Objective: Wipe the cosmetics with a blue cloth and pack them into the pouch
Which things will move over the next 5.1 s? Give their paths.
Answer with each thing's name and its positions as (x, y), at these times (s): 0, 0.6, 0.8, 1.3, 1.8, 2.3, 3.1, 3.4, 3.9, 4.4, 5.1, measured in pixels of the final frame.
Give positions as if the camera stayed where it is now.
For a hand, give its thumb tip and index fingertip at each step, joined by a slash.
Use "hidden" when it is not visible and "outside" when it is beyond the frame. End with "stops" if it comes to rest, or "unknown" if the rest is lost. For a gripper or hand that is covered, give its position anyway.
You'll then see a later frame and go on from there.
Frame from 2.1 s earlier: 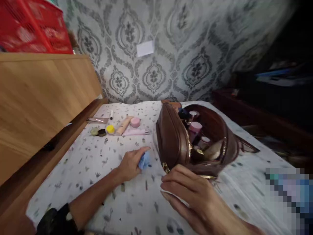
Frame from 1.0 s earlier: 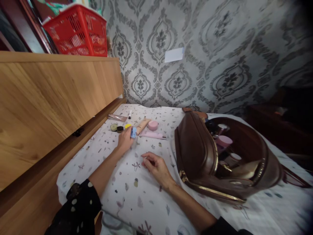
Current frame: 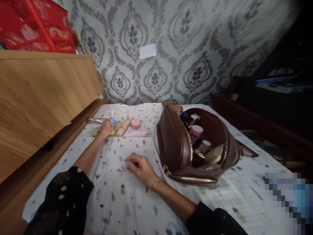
blue cloth: (112, 126) (114, 129) (127, 144) (131, 149) (131, 154) (129, 155) (131, 160) (129, 161) (130, 158) (131, 154) (127, 156)
small jar with yellow lid: (112, 133) (114, 136) (128, 155) (137, 153) (139, 154) (142, 151) (138, 158) (136, 158) (139, 153) (140, 151) (137, 155)
right hand: (128, 164)/(124, 164) (128, 161)/(126, 152) (127, 163)/(131, 144) (132, 158)/(137, 144) (132, 160)/(137, 144) (135, 156)/(138, 148) (134, 163)/(137, 155) (133, 163)/(136, 154) (132, 160)/(136, 149) (134, 158)/(137, 146) (131, 163)/(135, 149)

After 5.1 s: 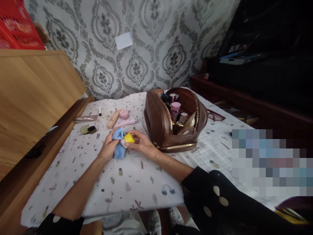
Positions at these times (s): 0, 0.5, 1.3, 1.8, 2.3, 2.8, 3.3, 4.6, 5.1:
blue cloth: (119, 143) (121, 146) (179, 142) (173, 140) (173, 142) (174, 145) (177, 148) (177, 152) (176, 151)
small jar with yellow lid: (128, 139) (130, 136) (211, 98) (186, 116) (181, 123) (177, 130) hidden (174, 133) (174, 133)
left hand: (123, 136)/(122, 127) (124, 137)/(124, 132) (168, 140)/(178, 130) (171, 141)/(178, 136) (169, 142)/(178, 137) (167, 145)/(179, 138) (170, 146)/(180, 139) (165, 148)/(180, 137) (165, 148)/(179, 137)
right hand: (123, 145)/(126, 135) (124, 140)/(127, 132) (211, 103)/(209, 88) (187, 117)/(179, 113) unknown

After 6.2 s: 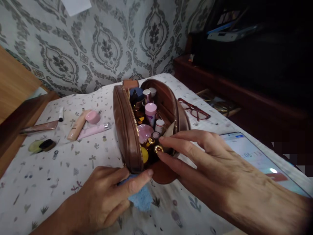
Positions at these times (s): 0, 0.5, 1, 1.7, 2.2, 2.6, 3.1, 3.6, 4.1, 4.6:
blue cloth: (140, 195) (112, 193) (87, 165) (56, 144) (65, 178) (83, 168) (84, 175) (85, 178) (80, 180) (80, 178)
small dark jar with black lid: (47, 145) (47, 145) (47, 145) hidden hidden (97, 154) (98, 149) (104, 152) (103, 154) (104, 155)
left hand: (128, 188)/(151, 171) (102, 187)/(116, 175) (83, 159)/(91, 151) (52, 145)/(56, 138) (65, 162)/(73, 153) (84, 155)/(89, 144) (86, 155)/(95, 148) (95, 163)/(98, 155) (88, 168)/(97, 157) (87, 164)/(98, 152)
right hand: (177, 165)/(157, 157) (185, 189)/(159, 170) outside/(139, 221) (80, 190)/(76, 188) (75, 175)/(82, 166) (75, 183)/(89, 157) (81, 170)/(95, 154) (86, 172)/(100, 158) (80, 179)/(94, 162) (77, 181)/(91, 160)

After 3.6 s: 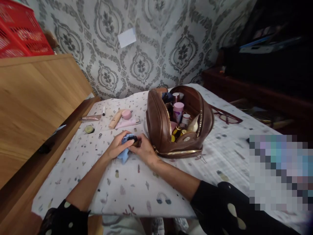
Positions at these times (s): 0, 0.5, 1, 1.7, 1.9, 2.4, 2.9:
blue cloth: (125, 149) (123, 149) (123, 148) (126, 153) (125, 154) (130, 155) (136, 156)
small dark jar with black lid: (134, 140) (134, 140) (135, 141) (135, 141) (133, 140) (141, 143) hidden
left hand: (134, 139)/(133, 138) (131, 140)/(133, 138) (131, 138)/(134, 135) (132, 137)/(128, 145) (131, 136)/(125, 146) (146, 127)/(157, 121) (150, 128)/(165, 122)

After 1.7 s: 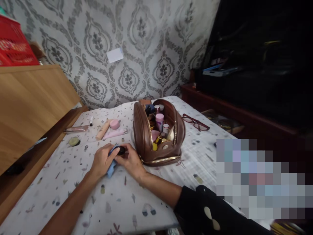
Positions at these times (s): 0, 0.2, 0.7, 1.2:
blue cloth: (112, 164) (111, 166) (115, 166) (120, 166)
small dark jar with black lid: (122, 151) (122, 150) (129, 153) hidden
left hand: (118, 147)/(114, 156) (117, 146)/(111, 157) (130, 137)/(140, 132) (134, 138)/(147, 132)

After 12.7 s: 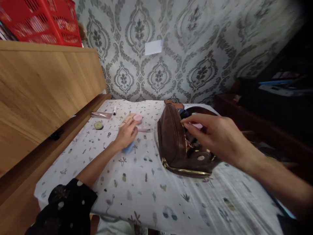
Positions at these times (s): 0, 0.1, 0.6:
blue cloth: (129, 148) (120, 138) (115, 127)
left hand: (136, 127)/(141, 123) (123, 121)/(126, 119) (118, 115)/(119, 112)
right hand: (186, 122)/(181, 126) (174, 140)/(166, 140) (130, 155)/(125, 153)

